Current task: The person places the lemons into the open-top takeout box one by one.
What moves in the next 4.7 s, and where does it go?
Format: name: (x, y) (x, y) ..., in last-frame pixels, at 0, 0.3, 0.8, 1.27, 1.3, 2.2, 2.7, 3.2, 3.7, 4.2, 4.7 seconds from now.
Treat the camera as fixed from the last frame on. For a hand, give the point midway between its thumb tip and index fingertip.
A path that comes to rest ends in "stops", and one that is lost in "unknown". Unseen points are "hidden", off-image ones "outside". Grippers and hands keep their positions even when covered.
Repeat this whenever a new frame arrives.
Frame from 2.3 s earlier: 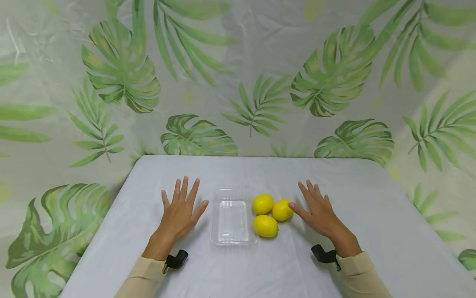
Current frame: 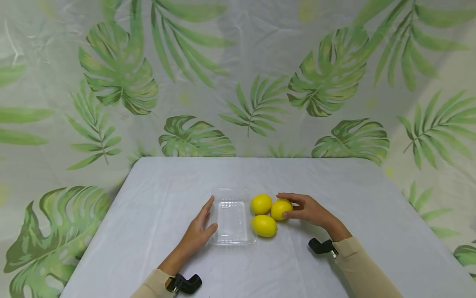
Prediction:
yellow lemon: (281, 210) (282, 210) (282, 211) (282, 212) (282, 212) (284, 211) (283, 210) (280, 208) (273, 207) (263, 208) (250, 212)
right hand: (284, 204) (282, 205) (282, 207) (283, 208) (283, 208) (286, 208) (285, 207) (282, 205) (275, 203) (266, 206) (254, 210)

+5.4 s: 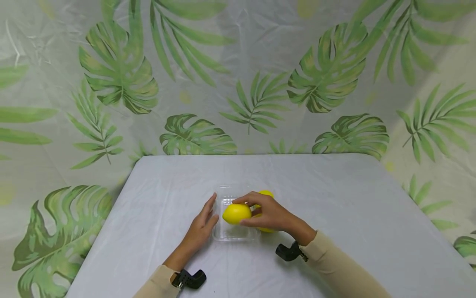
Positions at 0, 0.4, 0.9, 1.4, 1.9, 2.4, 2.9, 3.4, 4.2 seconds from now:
yellow lemon: (237, 214) (233, 220) (231, 227) stops
right hand: (240, 212) (235, 218) (232, 224) (232, 226) (232, 226) (231, 228) (232, 227) (234, 225) (251, 214)

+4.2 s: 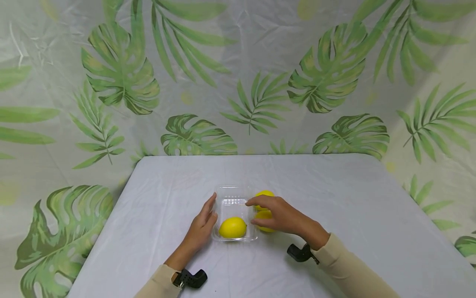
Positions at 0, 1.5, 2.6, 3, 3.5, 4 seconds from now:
right hand: (252, 214) (264, 218) (266, 222) (266, 222) (267, 222) (270, 217)

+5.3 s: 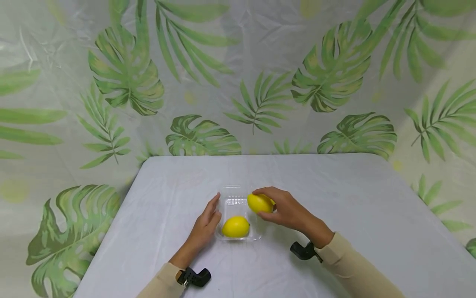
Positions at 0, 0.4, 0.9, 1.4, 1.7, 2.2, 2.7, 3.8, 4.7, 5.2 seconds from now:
yellow lemon: (260, 204) (252, 201) (243, 200) (237, 200) (234, 202) (232, 204) stops
right hand: (258, 203) (250, 200) (242, 199) (235, 200) (232, 201) (230, 202) (229, 202) (230, 201) (245, 196) (258, 192)

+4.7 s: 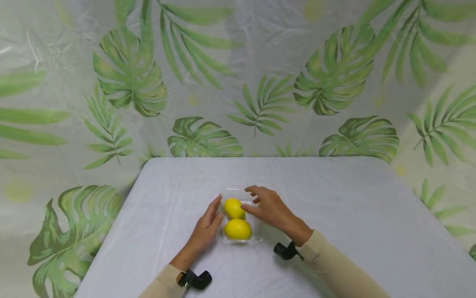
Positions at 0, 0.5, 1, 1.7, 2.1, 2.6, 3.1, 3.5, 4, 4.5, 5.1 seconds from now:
yellow lemon: (271, 202) (271, 202) (271, 202) (270, 203) (270, 202) (270, 203) (269, 204) (270, 203) (271, 198) (264, 198) (254, 203)
right hand: (246, 198) (260, 194) (268, 196) (266, 200) (266, 201) (268, 201) (265, 202) (266, 202) (267, 197) (260, 198) (251, 205)

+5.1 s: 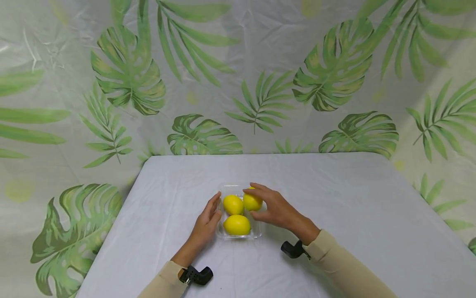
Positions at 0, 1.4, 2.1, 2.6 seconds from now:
yellow lemon: (253, 199) (248, 208) stops

